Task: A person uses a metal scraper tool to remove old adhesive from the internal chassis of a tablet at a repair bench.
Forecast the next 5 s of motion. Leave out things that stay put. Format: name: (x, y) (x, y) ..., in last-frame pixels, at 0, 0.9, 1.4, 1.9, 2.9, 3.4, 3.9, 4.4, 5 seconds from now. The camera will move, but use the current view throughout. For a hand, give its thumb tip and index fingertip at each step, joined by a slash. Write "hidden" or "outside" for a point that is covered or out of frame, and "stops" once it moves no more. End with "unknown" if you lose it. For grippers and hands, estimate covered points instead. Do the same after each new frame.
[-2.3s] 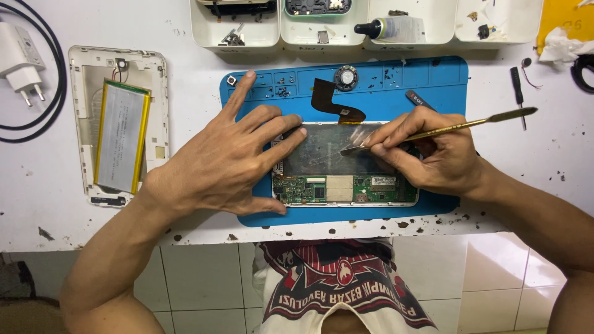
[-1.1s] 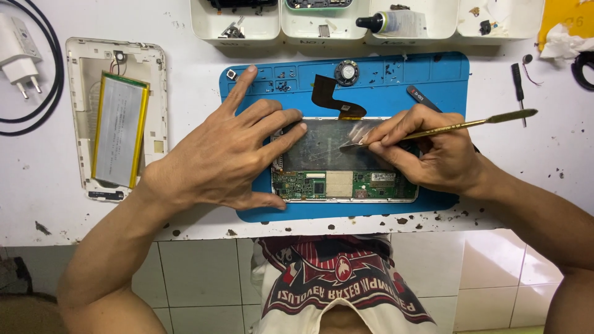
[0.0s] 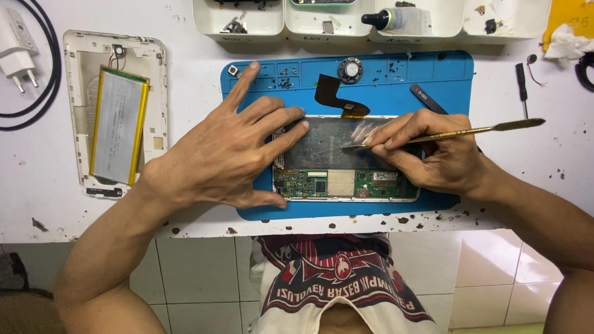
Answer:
gold metal scraper tool: (444, 135) (445, 130) (454, 121) (457, 125) (445, 130) (445, 122) (443, 122) (440, 120) (439, 128)
left hand: (286, 213)/(305, 125) (286, 213)/(307, 126) (287, 213)/(306, 125) (287, 213)/(306, 125) (288, 214)/(305, 126) (286, 214)/(305, 125) (286, 213)/(305, 126) (293, 224)/(291, 148) (306, 205)/(295, 177)
right hand: (378, 154)/(390, 146) (377, 151)/(391, 142) (387, 143)/(399, 134) (386, 144)/(401, 135) (380, 153)/(391, 143) (379, 144)/(393, 134) (378, 145)/(391, 137) (379, 141)/(391, 132) (375, 150)/(385, 138)

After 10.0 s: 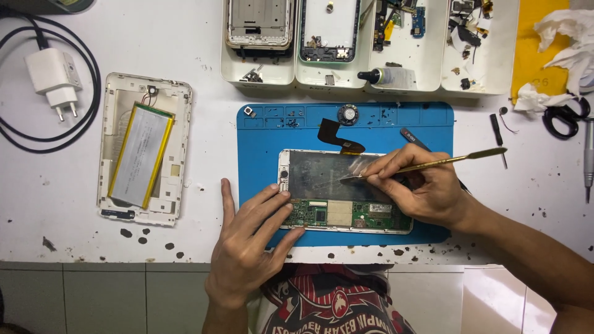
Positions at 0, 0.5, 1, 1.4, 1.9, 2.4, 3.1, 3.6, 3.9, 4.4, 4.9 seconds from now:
gold metal scraper tool: (423, 165) (423, 161) (422, 170) (422, 178) (454, 125) (459, 133) (450, 138) (439, 148) (439, 161) (432, 171) (432, 169)
left hand: (303, 231)/(293, 209) (304, 232)/(293, 211) (303, 232)/(293, 211) (304, 233)/(293, 212) (275, 229)/(275, 218) (313, 182)/(319, 163) (320, 228)/(328, 173) (311, 245)/(329, 171) (313, 245)/(329, 172) (315, 221)/(320, 174) (307, 250)/(320, 168)
right hand: (370, 183)/(379, 176) (372, 183)/(379, 175) (370, 186)/(379, 180) (369, 190)/(376, 184) (426, 132)/(429, 126) (414, 146)/(422, 131) (402, 151)/(400, 142) (391, 169)/(393, 157) (389, 177)/(393, 164) (377, 188)/(378, 176) (375, 186)/(376, 174)

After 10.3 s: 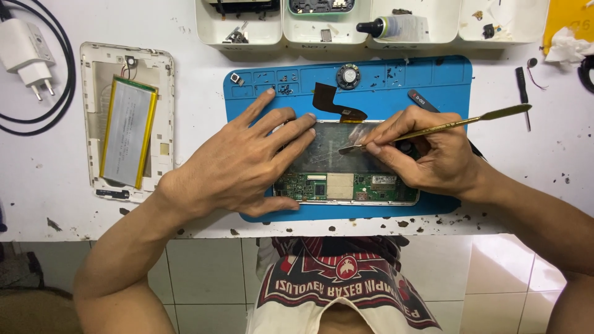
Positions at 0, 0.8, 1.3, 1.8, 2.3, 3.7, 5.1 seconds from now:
gold metal scraper tool: (435, 129) (439, 130) (440, 131) (438, 136) (437, 138) (437, 144) (437, 144)

